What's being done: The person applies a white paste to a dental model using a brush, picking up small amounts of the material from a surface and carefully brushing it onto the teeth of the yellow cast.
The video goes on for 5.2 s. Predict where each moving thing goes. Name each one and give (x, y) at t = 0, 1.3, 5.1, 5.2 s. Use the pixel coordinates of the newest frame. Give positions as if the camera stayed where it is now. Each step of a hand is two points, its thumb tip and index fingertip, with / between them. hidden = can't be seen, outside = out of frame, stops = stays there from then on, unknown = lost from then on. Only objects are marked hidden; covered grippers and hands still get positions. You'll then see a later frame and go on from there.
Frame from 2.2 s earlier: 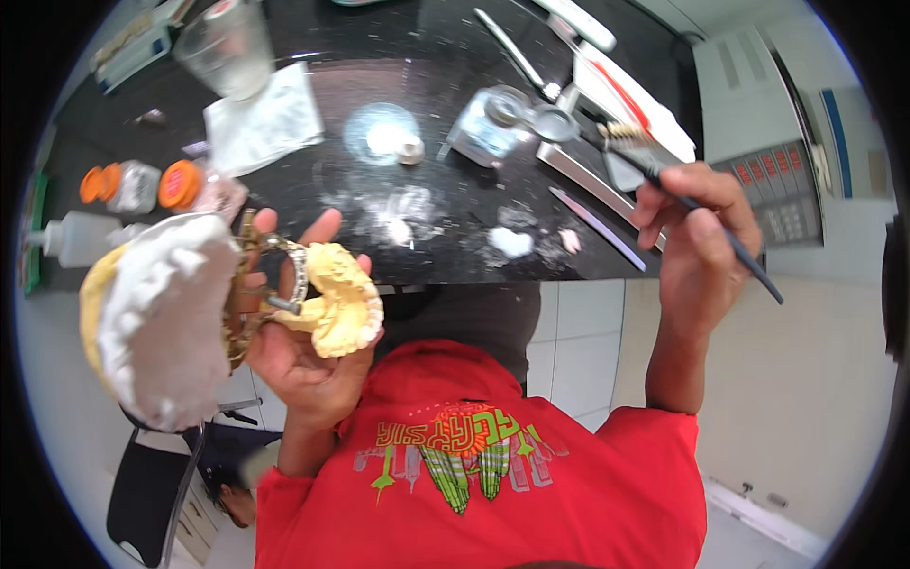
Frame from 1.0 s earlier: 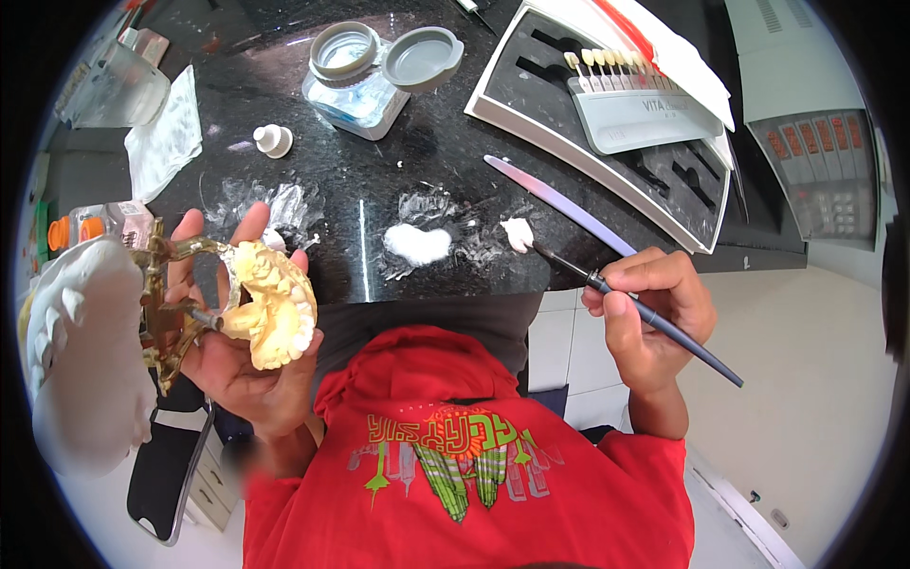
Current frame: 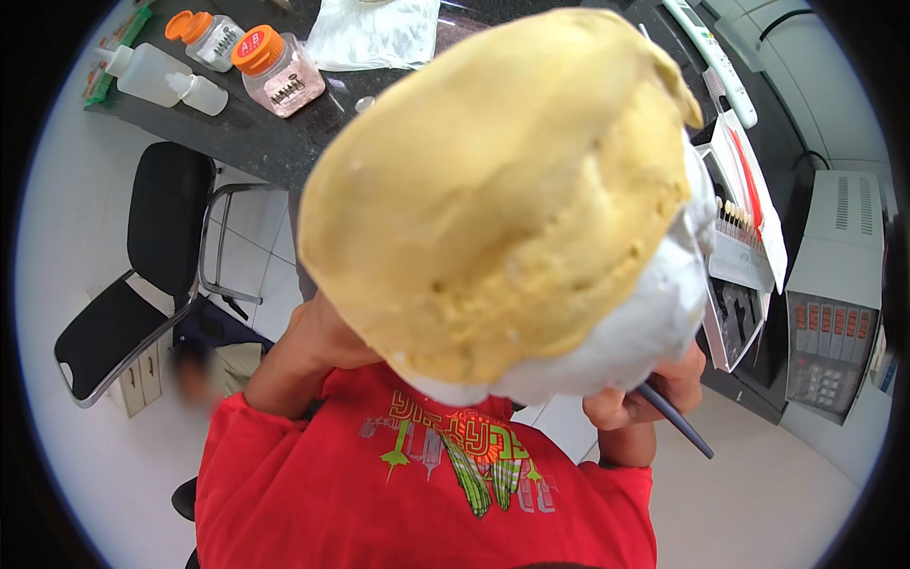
thin brush with a dark blue handle: (651, 395) (674, 418) (679, 424) (679, 424)
right hand: (596, 345)/(617, 338) (582, 336)/(598, 330) (588, 341)/(606, 337) (588, 341)/(606, 337)

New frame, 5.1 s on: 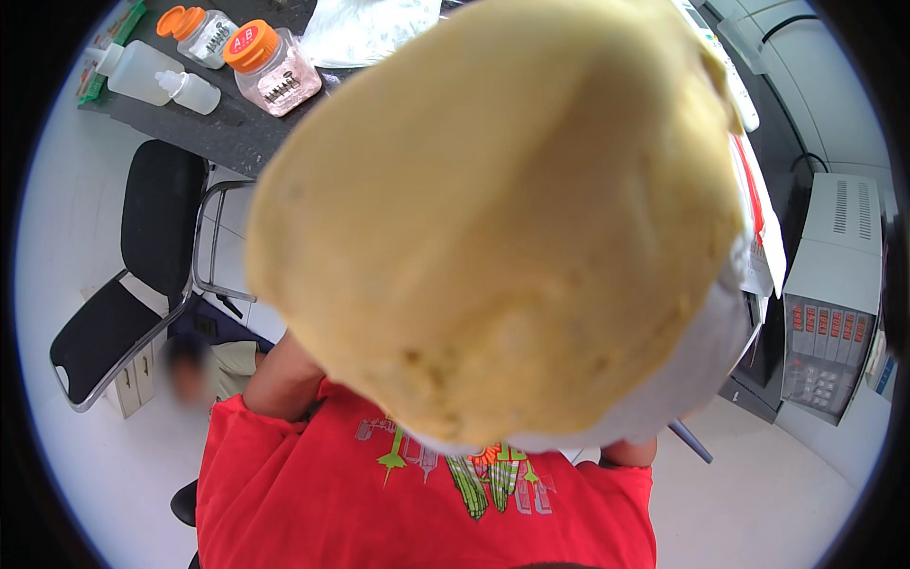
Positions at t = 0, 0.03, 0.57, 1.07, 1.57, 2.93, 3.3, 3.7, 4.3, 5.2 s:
yellow and white dental casts on a metal articulator: (505, 228) (505, 228) (530, 226) (531, 225) (541, 231) (537, 229) (494, 211) (323, 184) (370, 196) (434, 181)
thin brush with a dark blue handle: (681, 432) (681, 432) (684, 436) (677, 436) (682, 438) (682, 437) (665, 414) (701, 386) (673, 391) (686, 390)
left hand: (466, 277)/(460, 159) (467, 277)/(461, 158) (465, 293)/(465, 178) (456, 305)/(464, 200) (452, 311)/(472, 215) (449, 319)/(457, 221) (464, 290)/(453, 174) (492, 285)/(429, 138) (497, 276)/(409, 112) (449, 322)/(417, 187)
right hand: (591, 349)/(611, 346) (591, 349)/(611, 346) (590, 347)/(610, 348) (587, 351)/(607, 354) (592, 347)/(612, 349) (594, 352)/(614, 350) (613, 372)/(639, 349) (700, 379)/(708, 366) (650, 365)/(669, 358) (662, 390)/(676, 373)

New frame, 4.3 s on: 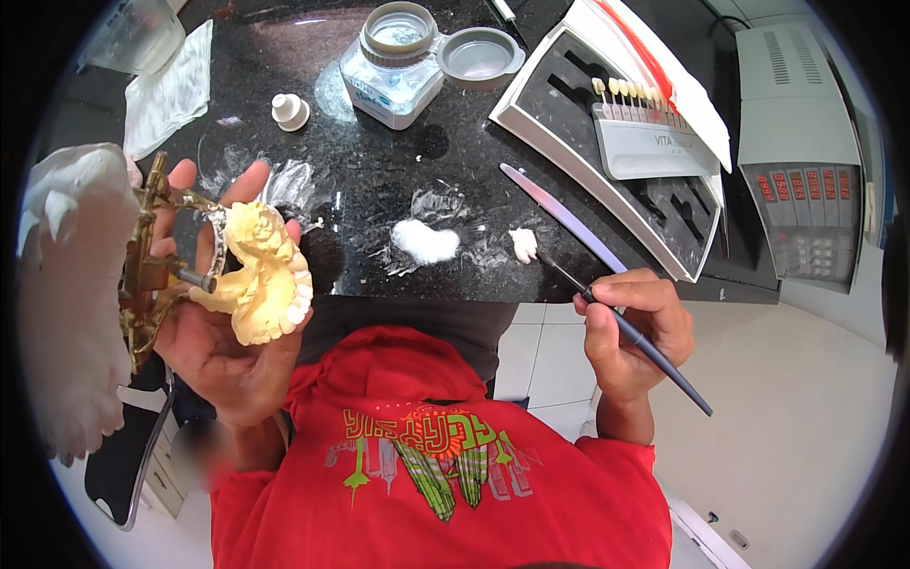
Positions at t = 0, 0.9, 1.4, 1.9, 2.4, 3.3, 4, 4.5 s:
yellow and white dental casts on a metal articulator: (149, 284) (239, 218) (392, 186) (397, 190) (396, 184) (396, 185) (402, 189) (403, 190)
thin brush with a dark blue handle: (623, 326) (612, 339) (562, 405) (573, 414) (566, 411) (566, 410) (565, 412) (560, 417)
left hand: (312, 286)/(156, 193) (322, 337)/(217, 235) (334, 308)/(245, 207) (335, 285)/(249, 186) (333, 286)/(251, 189) (335, 290)/(261, 196) (334, 293)/(267, 204) (335, 298)/(273, 209)
right hand: (585, 303)/(604, 289) (578, 347)/(592, 319) (441, 329)/(450, 327) (442, 328)/(446, 327) (441, 327)/(445, 326) (439, 326)/(445, 327) (433, 324)/(435, 325) (431, 325)/(432, 324)

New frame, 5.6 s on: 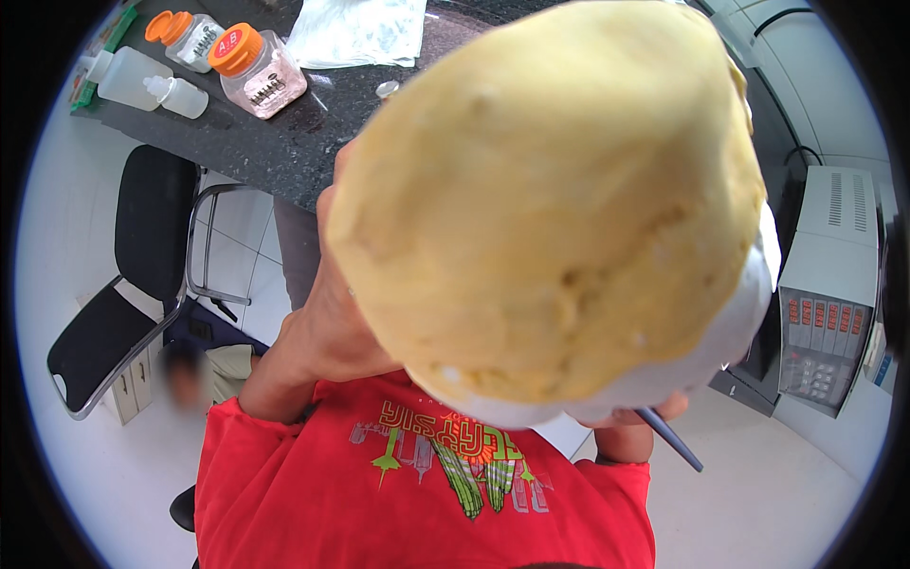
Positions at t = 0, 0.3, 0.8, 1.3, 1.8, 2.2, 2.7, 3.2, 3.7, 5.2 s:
yellow and white dental casts on a metal articulator: (555, 213) (555, 213) (541, 213) (543, 210) (342, 183) (357, 178) (366, 178) (328, 178) hidden (543, 179)
thin brush with a dark blue handle: (653, 418) (653, 418) (657, 418) (655, 416) (695, 384) (673, 384) (674, 384) (674, 376) (636, 382) (636, 390)
left hand: (467, 311)/(462, 220) (465, 319)/(464, 232) (452, 341)/(454, 265) (447, 337)/(449, 263) (478, 279)/(443, 134) (483, 275)/(418, 112) (485, 278)/(419, 106) (464, 284)/(444, 143) unknown
right hand: (567, 342)/(594, 341) (568, 342)/(593, 338) (571, 343)/(596, 342) (596, 361)/(622, 344) (687, 371)/(696, 361) (652, 360)/(670, 353) (653, 360)/(671, 354) (656, 362)/(674, 353) (600, 354)/(625, 342) (585, 347)/(606, 344)

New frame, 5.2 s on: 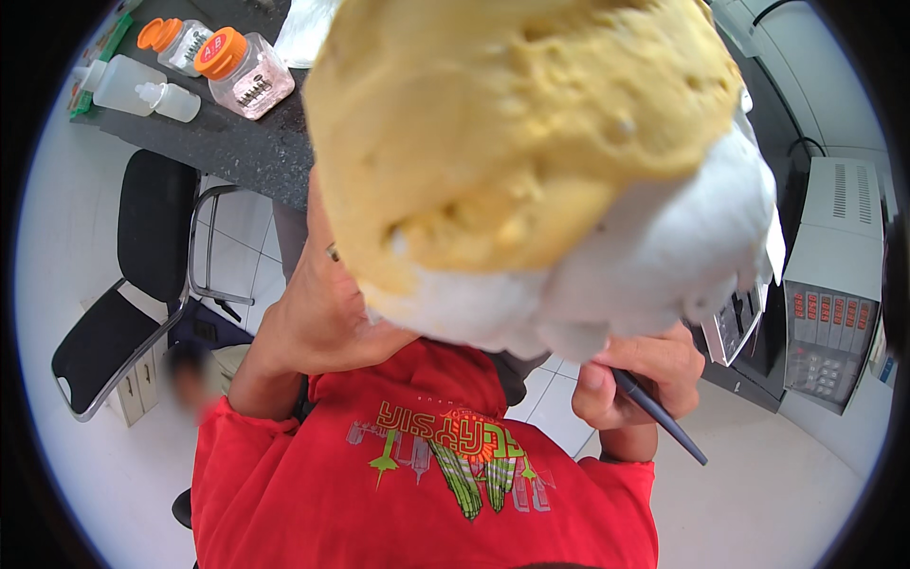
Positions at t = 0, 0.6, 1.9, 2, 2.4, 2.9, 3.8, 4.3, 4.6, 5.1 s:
yellow and white dental casts on a metal articulator: (533, 171) (540, 170) (340, 162) (338, 164) (341, 162) (375, 159) (571, 176) (570, 185) stops
thin brush with a dark blue handle: (631, 388) (625, 387) (676, 376) (673, 375) (675, 377) (687, 367) (629, 389) (633, 397) stops
left hand: (424, 275)/(420, 164) (424, 272)/(419, 157) (455, 282)/(429, 130) (453, 281)/(425, 127) (453, 284)/(425, 129) (424, 313)/(424, 194) (425, 276)/(422, 165) (425, 279)/(421, 168) (427, 280)/(423, 170) (429, 282)/(427, 176)
right hand: (578, 343)/(599, 340) (573, 344)/(593, 339) (655, 355)/(672, 347) (651, 354)/(670, 346) (653, 354)/(670, 347) (671, 375)/(687, 356) (582, 347)/(600, 341) stops

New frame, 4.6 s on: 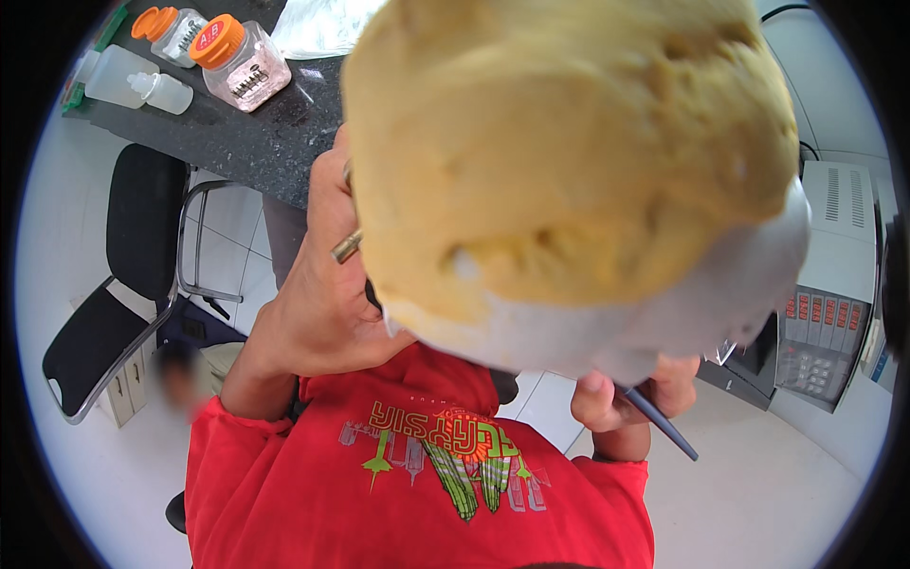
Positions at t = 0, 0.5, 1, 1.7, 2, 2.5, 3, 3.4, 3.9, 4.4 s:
yellow and white dental casts on a metal articulator: (572, 182) (572, 184) (569, 189) (569, 191) (569, 190) (572, 191) (574, 190) (579, 187) (555, 172) (450, 185)
thin brush with a dark blue handle: (633, 395) (636, 398) (640, 401) (648, 407) (648, 407) (647, 410) (646, 411) (643, 410) (652, 386) (872, 249)
left hand: (422, 277)/(421, 165) (424, 279)/(424, 171) (427, 284)/(428, 177) (428, 292)/(433, 187) (429, 294)/(434, 190) (432, 296)/(438, 191) (436, 297)/(438, 193) (435, 296)/(439, 194) (438, 301)/(441, 198) (438, 304)/(419, 172)
right hand: (581, 345)/(600, 344) (578, 342)/(604, 342) (580, 340)/(606, 342) (582, 342)/(605, 340) (581, 343)/(603, 341) (579, 343)/(603, 343) (577, 342)/(603, 343) (578, 345)/(605, 347) (604, 348)/(635, 338) (869, 214)/(849, 168)

